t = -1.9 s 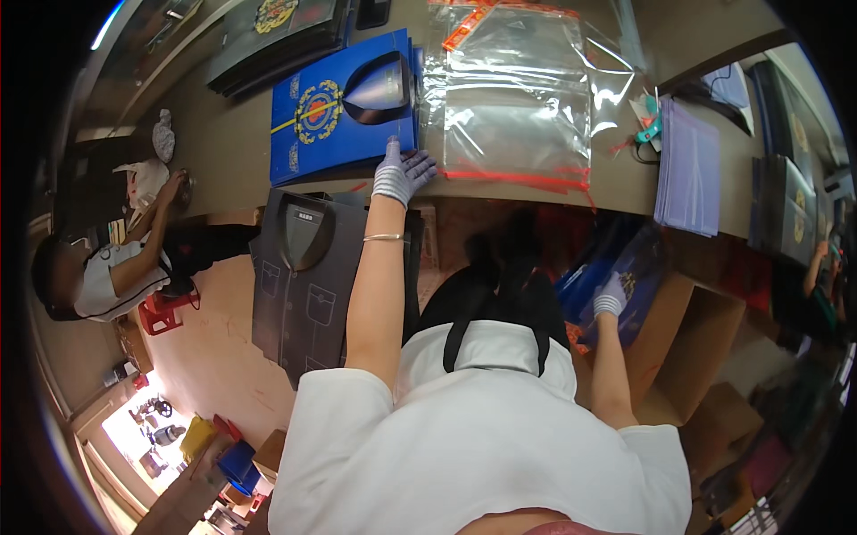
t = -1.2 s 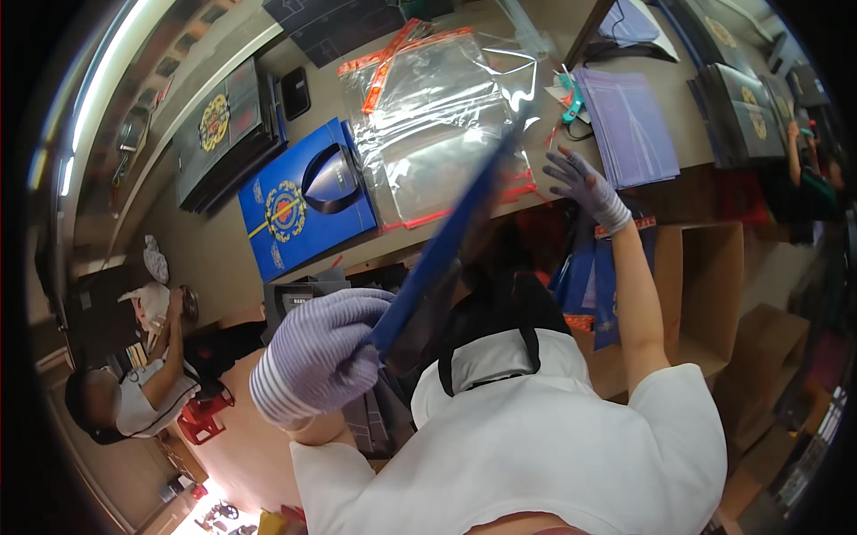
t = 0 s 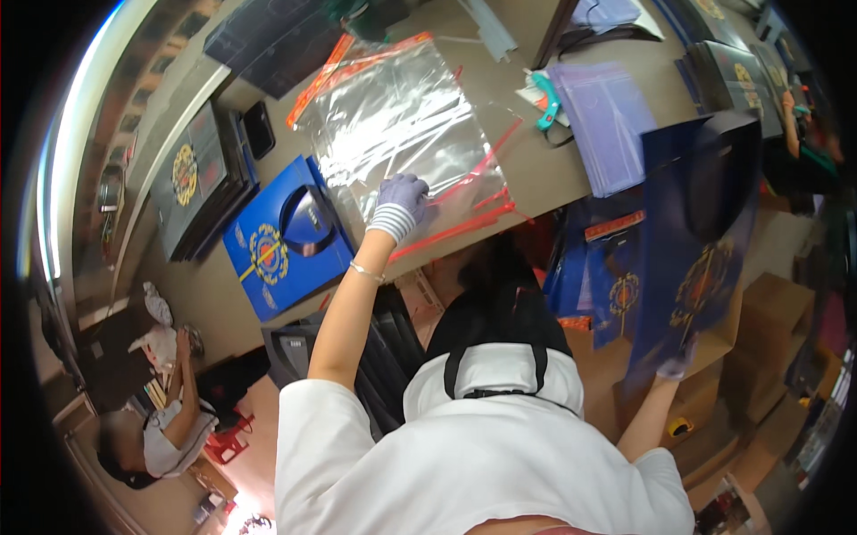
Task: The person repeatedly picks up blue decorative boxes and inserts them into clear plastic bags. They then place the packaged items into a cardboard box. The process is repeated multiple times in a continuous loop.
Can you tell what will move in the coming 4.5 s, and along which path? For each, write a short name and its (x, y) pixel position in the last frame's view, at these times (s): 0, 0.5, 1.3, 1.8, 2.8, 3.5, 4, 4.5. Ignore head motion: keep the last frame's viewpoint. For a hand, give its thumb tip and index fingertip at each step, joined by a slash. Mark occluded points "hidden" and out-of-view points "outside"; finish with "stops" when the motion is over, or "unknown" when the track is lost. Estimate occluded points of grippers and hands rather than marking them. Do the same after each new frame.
blue shirt-shaped box with gold emblem: (696, 247) (628, 199) (519, 227) (543, 307) (521, 277) (524, 265) (521, 256) (492, 232)
clear plastic bag with red strip: (412, 144) (409, 147) (391, 162) (407, 157) (403, 155) (397, 163) (410, 167) (435, 133)
left hand: (420, 198)/(424, 191) (430, 190)/(428, 188) (364, 173)/(362, 175) (381, 204)/(380, 198) (405, 240)/(391, 236) (380, 258)/(377, 251) (417, 273)/(413, 268) (417, 210)/(413, 215)
right hand: (692, 333)/(682, 315) (678, 296)/(683, 282) (590, 304)/(593, 291) (650, 317)/(645, 294) (602, 306)/(601, 290) (606, 307)/(603, 286) (593, 309)/(593, 296) (584, 250)/(586, 251)

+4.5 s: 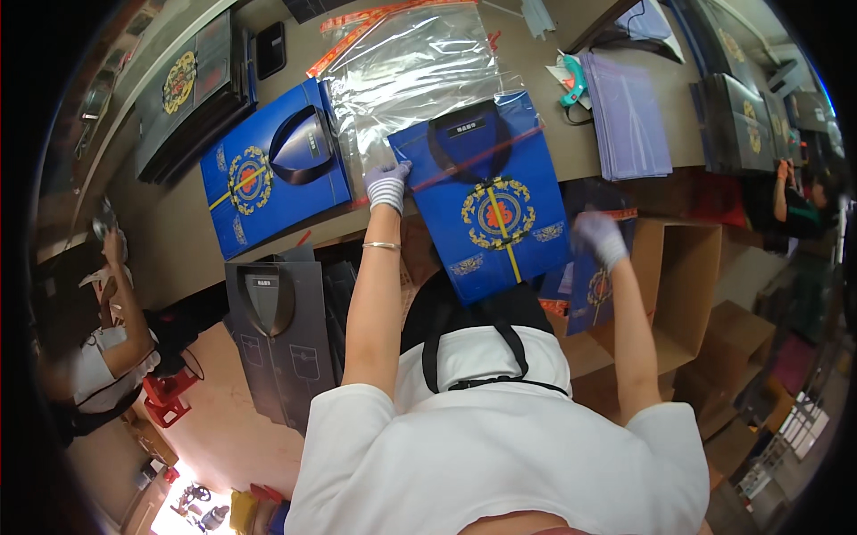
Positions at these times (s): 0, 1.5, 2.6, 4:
blue shirt-shaped box with gold emblem: (482, 198) (457, 192) (449, 105) (449, 105)
clear plastic bag with red strip: (442, 91) (441, 158) (454, 104) (429, 100)
lavender paper trousers: (629, 116) (629, 116) (619, 114) (514, 187)
left hand: (410, 162)/(404, 169) (402, 233)/(401, 232) (411, 185)/(412, 178) (456, 174)/(460, 166)
right hand: (575, 227)/(575, 229) (522, 152)/(523, 152) (594, 172)/(593, 193) (530, 249)/(527, 245)

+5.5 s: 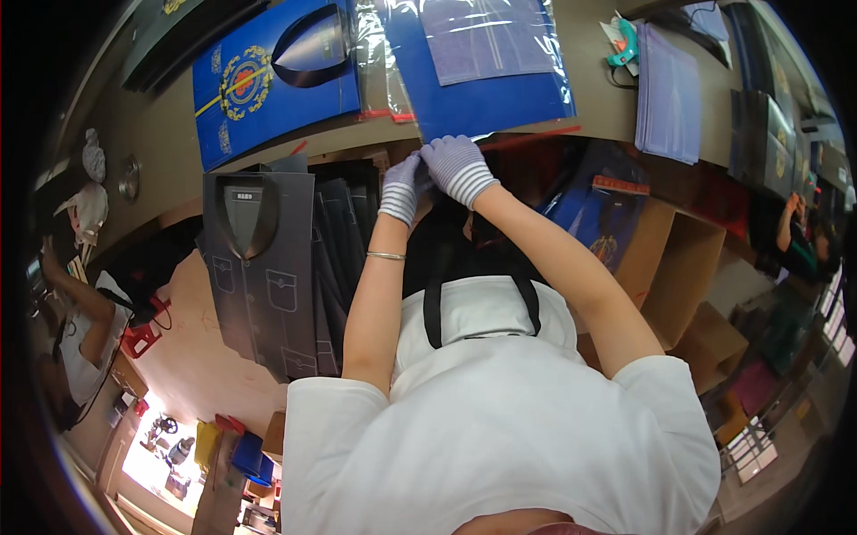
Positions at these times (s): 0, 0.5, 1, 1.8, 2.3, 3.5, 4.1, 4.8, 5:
blue shirt-shaped box with gold emblem: (482, 56) (471, 55) (466, 38) (757, 190) (623, 253) (624, 223) stops
blue shirt-shaped box with gold emblem: (272, 76) (272, 76) (272, 76) (272, 76) (272, 76) (524, 162) (627, 120) (662, 100) (681, 153)
clear plastic bag with red strip: (482, 53) (472, 53) (465, 36) (756, 186) (619, 254) (616, 228) stops
lavender paper trousers: (489, 33) (479, 38) (473, 28) (751, 178) (621, 254) (609, 225) stops
left hand: (414, 154)/(424, 154) (412, 152)/(422, 159) (366, 124)/(398, 113) (363, 115)/(386, 110) (359, 108)/(384, 107) (539, 25)/(539, 13) (518, 160)/(519, 150) (488, 92)/(485, 91) (487, 82)/(481, 83)
right hand: (432, 164)/(431, 157) (703, 233)/(705, 235) (504, 123)/(493, 124) (766, 238)/(767, 227) (594, 241)/(593, 240) (618, 223)/(617, 205) (645, 210)/(655, 195) (663, 201)/(671, 195) (667, 267)/(673, 259)

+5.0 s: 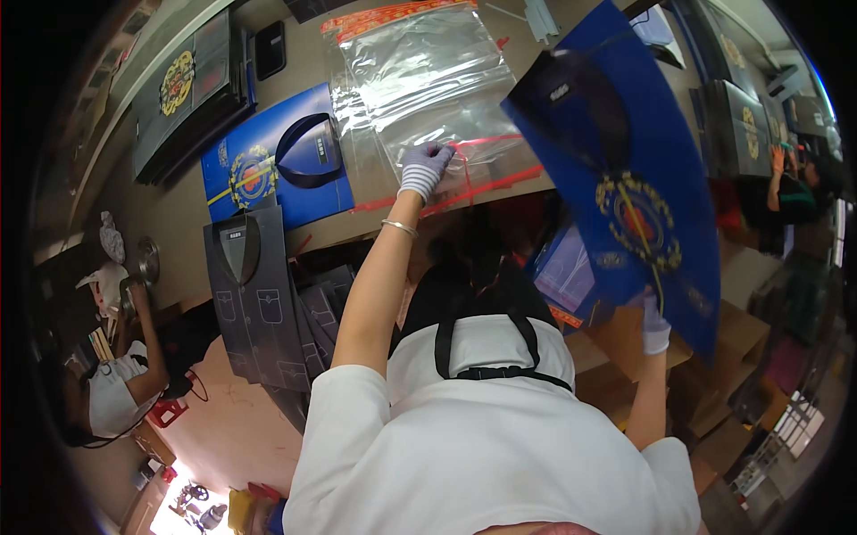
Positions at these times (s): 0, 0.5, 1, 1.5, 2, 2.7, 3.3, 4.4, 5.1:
blue shirt-shaped box with gold emblem: (623, 181) (550, 223) (595, 278) (546, 227) (554, 223) (557, 221) (555, 230) (549, 218) (497, 189)
left hand: (447, 154)/(444, 156) (412, 123)/(412, 123) (427, 129)/(414, 126) (412, 176)/(403, 172) (435, 177)/(418, 168) (447, 184)/(423, 178) (425, 182)/(420, 177) (445, 221)/(440, 219) (418, 158)/(416, 161)
right hand: (644, 287)/(649, 277) (594, 308)/(594, 293) (660, 326)/(654, 309) (606, 285)/(605, 279) (605, 288)/(606, 282) (606, 288)/(601, 271) (603, 299)/(600, 283) (591, 298)/(588, 290) (545, 105)/(554, 99)

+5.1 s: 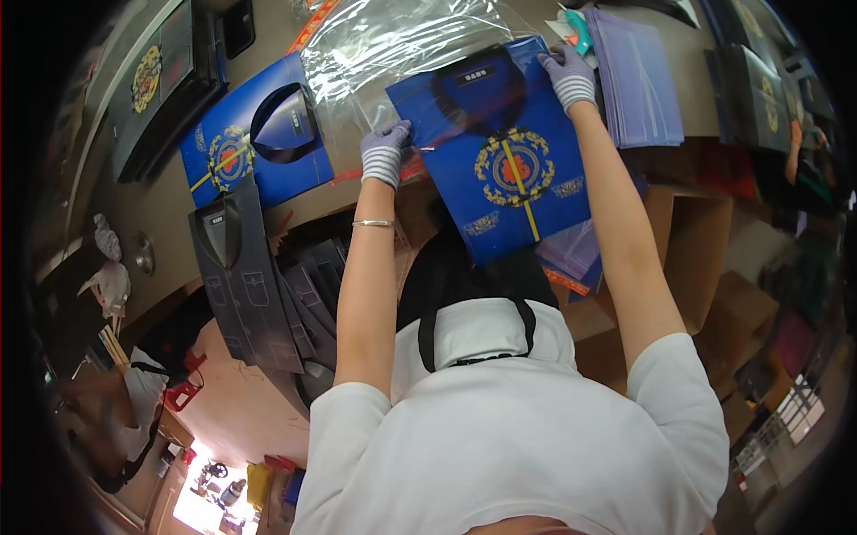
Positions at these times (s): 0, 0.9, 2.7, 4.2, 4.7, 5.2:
blue shirt-shaped box with gold emblem: (498, 150) (475, 157) (469, 73) (422, 127) (417, 130) (404, 126)
clear plastic bag with red strip: (442, 67) (457, 119) (470, 69) (421, 124) (415, 128) (403, 124)
lavender paper trousers: (639, 80) (639, 80) (639, 80) (639, 80) (432, 98) (415, 101)
left hand: (407, 121)/(406, 124) (432, 223)/(430, 223) (472, 155)/(473, 146) (401, 218)/(418, 220) (405, 210)/(408, 210) (391, 209)/(411, 204)
right hand: (549, 61)/(559, 54) (567, 159)/(568, 152) (643, 155)/(618, 166) (450, 222)/(449, 210) (463, 216)/(465, 203) (546, 243)/(537, 231)

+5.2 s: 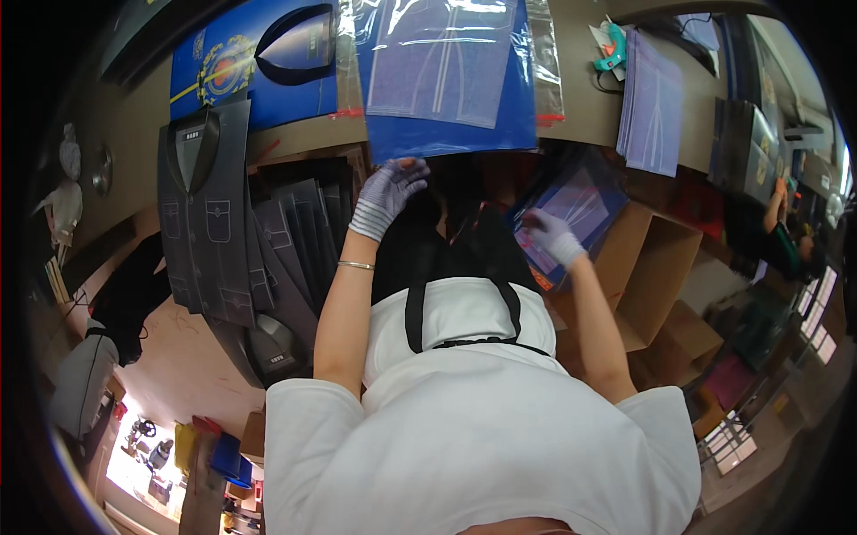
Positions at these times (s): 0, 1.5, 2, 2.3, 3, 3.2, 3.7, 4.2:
blue shirt-shaped box with gold emblem: (449, 70) (628, 212) (586, 230) (589, 228) (668, 271) (668, 271) (668, 271) hidden
blue shirt-shaped box with gold emblem: (252, 64) (252, 64) (250, 57) (248, 54) outside (678, 68) (634, 107) (637, 170)
clear plastic bag with red strip: (449, 67) (628, 212) (586, 227) (588, 225) (669, 267) (669, 267) (669, 267) hidden
lavender paper trousers: (442, 58) (618, 210) hidden hidden hidden hidden hidden hidden
left hand: (389, 159)/(410, 160) (343, 125)/(363, 119) (348, 54)/(324, 49) (341, 31)/(326, 27) unknown
right hand: (532, 231)/(526, 217) (604, 252)/(616, 239) (546, 195)/(551, 179) (530, 200)/(531, 186) (538, 96)/(577, 66) (614, 141)/(624, 127) (614, 190)/(620, 185) (624, 282)/(633, 272)

